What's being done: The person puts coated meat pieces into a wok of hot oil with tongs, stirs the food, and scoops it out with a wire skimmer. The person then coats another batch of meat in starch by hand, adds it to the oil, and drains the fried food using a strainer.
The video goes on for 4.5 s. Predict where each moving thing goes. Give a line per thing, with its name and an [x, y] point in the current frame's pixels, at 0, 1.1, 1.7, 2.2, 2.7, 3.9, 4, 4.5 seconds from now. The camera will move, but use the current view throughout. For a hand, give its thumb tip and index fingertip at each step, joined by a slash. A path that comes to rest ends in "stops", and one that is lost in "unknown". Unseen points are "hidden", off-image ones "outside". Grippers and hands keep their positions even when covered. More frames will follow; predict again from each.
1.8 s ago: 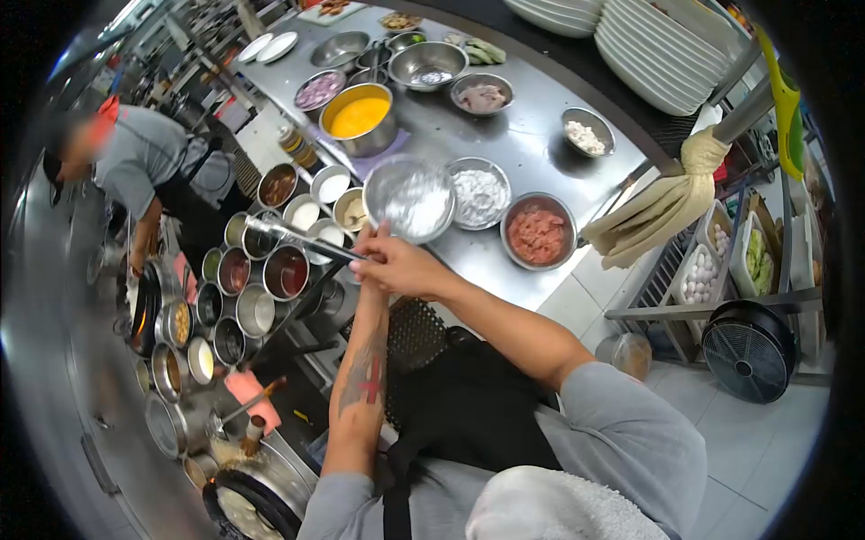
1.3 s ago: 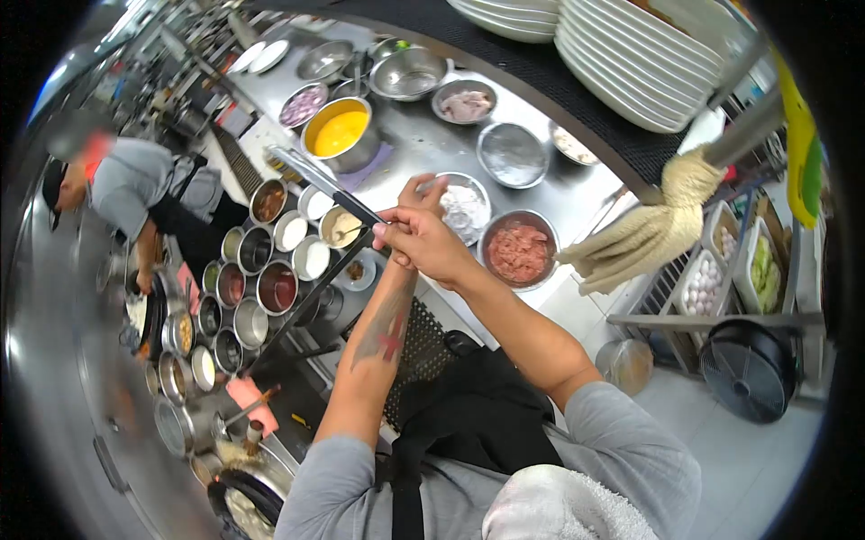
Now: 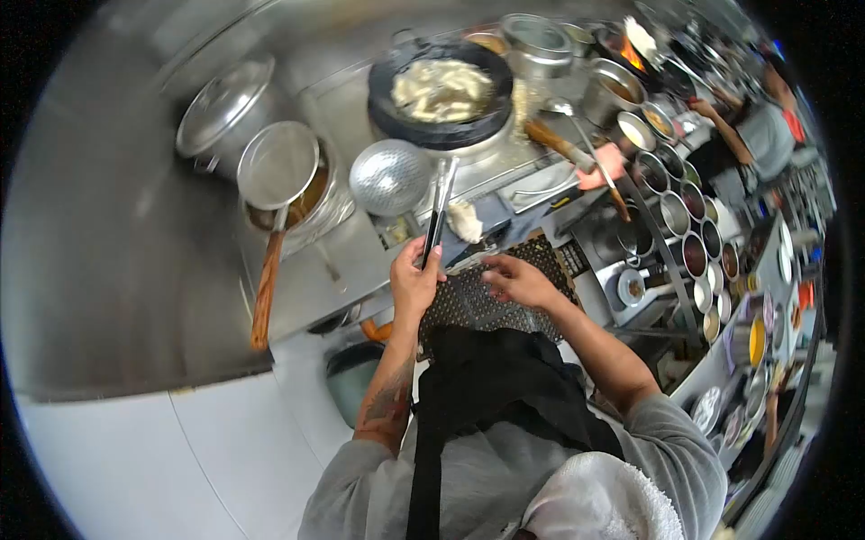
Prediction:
metal tongs with black grips: [438, 212] hidden hidden [555, 58] [464, 207] [286, 278] stops
wire-handled mesh skimmer: hidden hidden hidden hidden hidden [368, 93] [448, 71] [413, 58]
left hand: [442, 249]/[436, 241] [579, 42]/[572, 40] [554, 34]/[549, 33] [577, 69]/[567, 67] [498, 246]/[479, 235] [371, 210]/[375, 205] [401, 174]/[404, 171] [411, 125]/[403, 126]
right hand: [489, 278]/[487, 265] [653, 301]/[654, 301] [634, 337]/[634, 342] [657, 295]/[657, 295] [625, 295]/[624, 292] [524, 315]/[528, 298] [548, 325]/[551, 309] [607, 365]/[609, 357]

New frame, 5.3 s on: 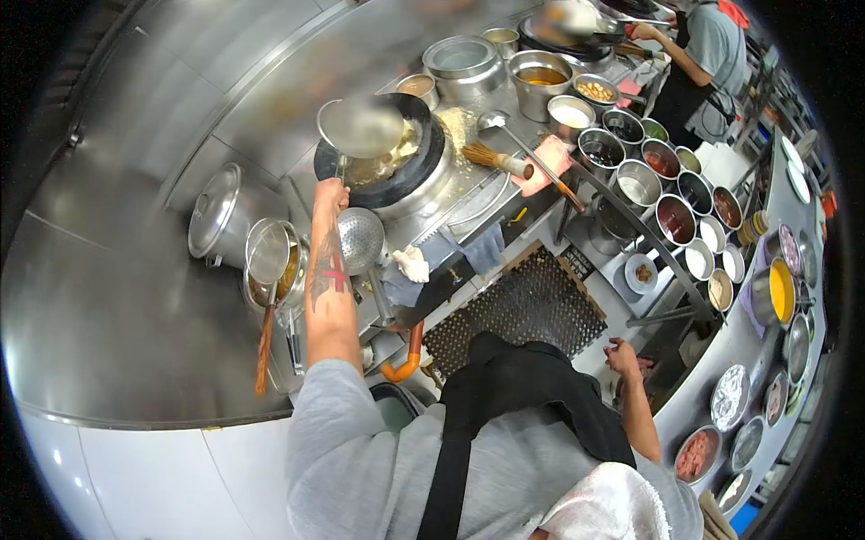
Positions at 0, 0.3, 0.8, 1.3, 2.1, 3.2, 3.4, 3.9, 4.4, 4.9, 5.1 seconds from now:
wire-handled mesh skimmer: [359, 128] [314, 129] [342, 158] [371, 104] [334, 115] [467, 64] [424, 62] [374, 123] [397, 106] [352, 138] [355, 121]
left hand: [337, 181]/[344, 181] [312, 194]/[318, 194] [340, 207]/[343, 214] [361, 162]/[368, 166] [348, 183]/[356, 187] [460, 104]/[459, 109] [458, 128]/[464, 133] [483, 241]/[484, 248] [499, 326]/[495, 327] [494, 416]/[497, 417] [490, 402]/[492, 403]
right hand: [609, 346]/[614, 339] [594, 340]/[598, 332] [549, 254]/[550, 242] [536, 171]/[529, 166] [548, 198]/[541, 192] [579, 176]/[574, 168] [523, 139]/[517, 140] [468, 101]/[465, 98] [451, 112]/[453, 117] [427, 120]/[428, 125] [433, 106]/[427, 109]

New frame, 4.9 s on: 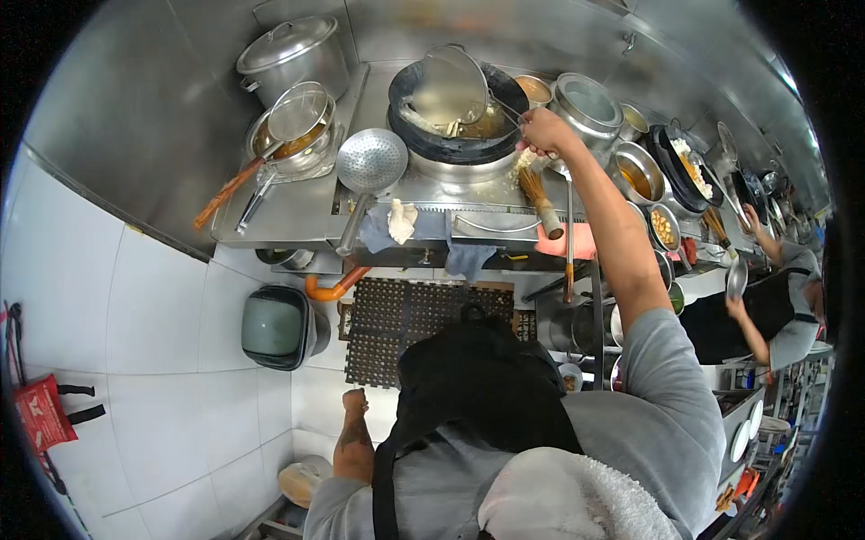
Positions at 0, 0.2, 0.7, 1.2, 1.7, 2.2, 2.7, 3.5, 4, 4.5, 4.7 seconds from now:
wire-handled mesh skimmer: [454, 86] [470, 76] [527, 61] [458, 95] [489, 69] [506, 105] [583, 91] [488, 88] [465, 96] [507, 63] [543, 66]
left hand: [364, 393]/[365, 395] [370, 379]/[370, 381] [373, 387]/[374, 388] [375, 396]/[374, 399] [377, 399]/[372, 395] [370, 394]/[371, 394] [364, 380]/[363, 379] [381, 400]/[374, 399] [387, 374]/[386, 377] [468, 263]/[452, 257] [459, 266]/[452, 266]
right hand: [525, 130]/[522, 134] [540, 125]/[533, 122] [574, 103]/[571, 108] [509, 140]/[505, 140] [547, 130]/[544, 122] [552, 154]/[550, 159] [593, 154]/[591, 156] [531, 134]/[530, 137] [521, 150]/[516, 147] [556, 127]/[554, 122] [583, 130]/[580, 126]

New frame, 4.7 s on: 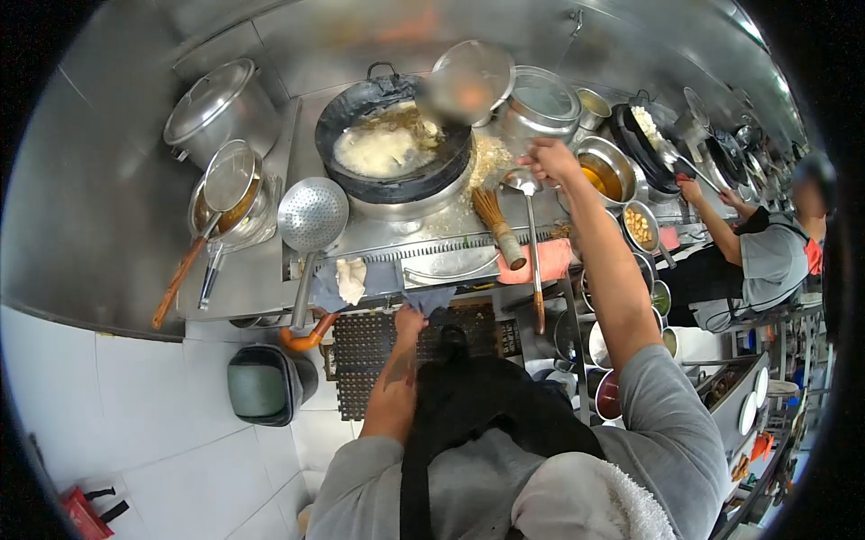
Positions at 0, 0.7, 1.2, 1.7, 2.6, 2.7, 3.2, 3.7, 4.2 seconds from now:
wire-handled mesh skimmer: [473, 80] [470, 85] [433, 119] [336, 105] [330, 110] [336, 131] [411, 137] [413, 118] [403, 136]
long steel ladle with wooden grip: [532, 247] [532, 247] [540, 250] [537, 188] [482, 115] [469, 121] [476, 147] [532, 160] [524, 168]
left hand: [421, 310]/[416, 310] [418, 306]/[424, 294] [359, 217]/[357, 215] [325, 176]/[319, 176] [279, 166]/[276, 170] [283, 172]/[282, 181] [356, 185]/[360, 191] [365, 189]/[373, 189] [327, 191]/[327, 194]
right hand: [531, 151]/[527, 143] [475, 190]/[475, 182] [533, 291]/[543, 286] [542, 263]/[541, 258] [507, 176]/[511, 175] [496, 169]/[500, 166] [508, 189]/[509, 182] [553, 235]/[553, 230] [546, 237]/[546, 232]

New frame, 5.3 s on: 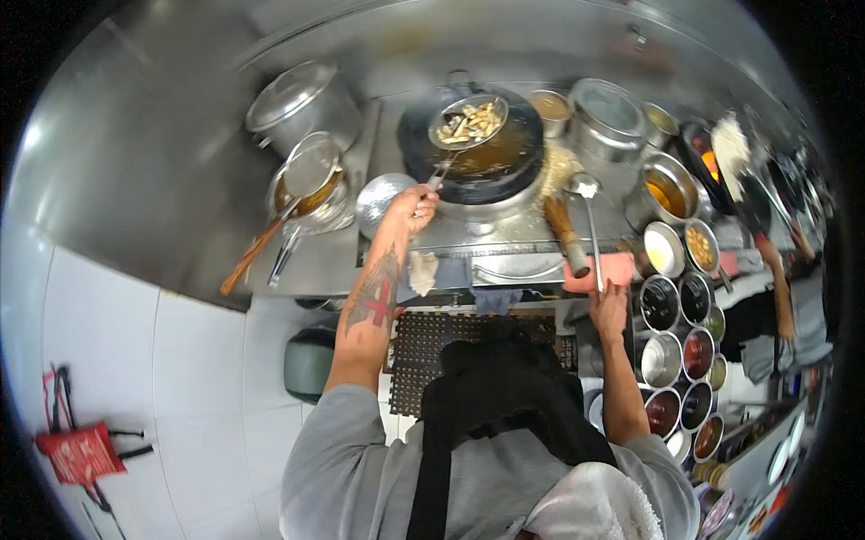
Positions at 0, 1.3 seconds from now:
wire-handled mesh skimmer: [468, 121] [290, 173]
left hand: [429, 189]/[435, 188] [308, 247]/[319, 248]
right hand: [599, 294]/[612, 281] [460, 280]/[457, 267]

